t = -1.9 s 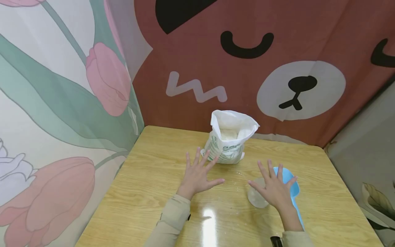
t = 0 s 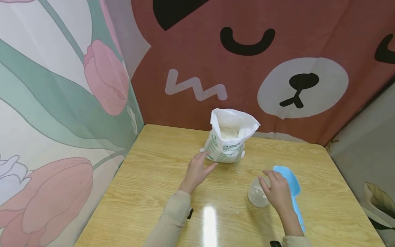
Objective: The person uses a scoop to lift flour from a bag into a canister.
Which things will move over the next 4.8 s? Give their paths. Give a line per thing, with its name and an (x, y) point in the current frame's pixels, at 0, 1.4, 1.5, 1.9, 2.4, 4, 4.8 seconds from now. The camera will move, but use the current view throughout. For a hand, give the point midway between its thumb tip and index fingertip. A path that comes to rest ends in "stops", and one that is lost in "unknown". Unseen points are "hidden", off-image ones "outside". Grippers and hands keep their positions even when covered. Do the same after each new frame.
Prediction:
blue plastic scoop: (291, 185) (291, 185) (291, 185) (291, 185) (291, 185) (287, 184) (288, 174)
left hand: (215, 158) (221, 142) (222, 141) (222, 140) (221, 140) stops
right hand: (263, 176) (272, 182) (273, 183) (284, 186) (294, 195) (294, 206) (301, 191)

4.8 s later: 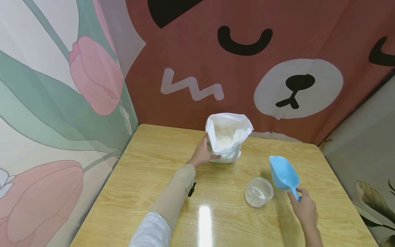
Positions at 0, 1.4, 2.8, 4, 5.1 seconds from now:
blue plastic scoop: (286, 176) (277, 140) (240, 135) (230, 133) (225, 133)
right hand: (297, 191) (292, 157) (257, 145) (240, 138) (231, 141)

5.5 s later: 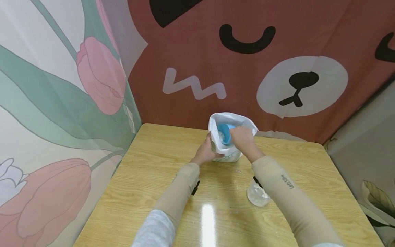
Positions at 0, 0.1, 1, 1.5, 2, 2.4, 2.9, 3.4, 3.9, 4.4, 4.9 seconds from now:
blue plastic scoop: (226, 133) (227, 133) (230, 134) (233, 134) (235, 134) stops
right hand: (236, 139) (236, 139) (239, 138) (242, 138) (246, 138) (248, 138) (250, 139) (250, 139) (251, 140) (251, 144) (251, 144)

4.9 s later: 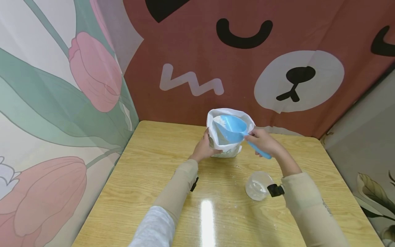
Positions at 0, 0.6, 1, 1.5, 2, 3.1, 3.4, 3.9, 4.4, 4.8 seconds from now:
blue plastic scoop: (235, 130) (237, 129) (241, 129) (248, 131) (256, 135) (275, 155) (278, 161) (283, 171) (287, 180) (288, 184)
right hand: (249, 140) (251, 140) (256, 141) (264, 145) (274, 152) (293, 172) (295, 178) (300, 188) (305, 195) (306, 197)

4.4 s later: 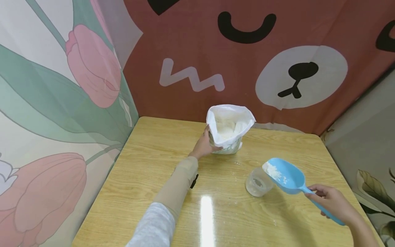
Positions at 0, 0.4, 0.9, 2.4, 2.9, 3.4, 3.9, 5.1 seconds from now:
blue plastic scoop: (288, 177) (288, 181) (286, 182) (283, 180) (282, 178) (281, 177) stops
right hand: (306, 193) (307, 194) (303, 195) (298, 190) (297, 190) (295, 190) (294, 189) (295, 192)

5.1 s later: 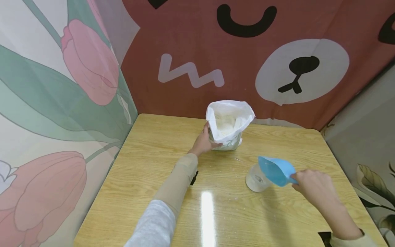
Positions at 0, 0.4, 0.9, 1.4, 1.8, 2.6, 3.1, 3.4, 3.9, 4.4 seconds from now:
blue plastic scoop: (279, 172) (280, 171) (279, 172) (280, 172) (279, 166) (275, 150) (269, 139) (263, 132) (252, 123) (245, 119)
right hand: (295, 188) (298, 188) (299, 188) (301, 189) (300, 184) (296, 169) (289, 158) (283, 152) (271, 141) (263, 135)

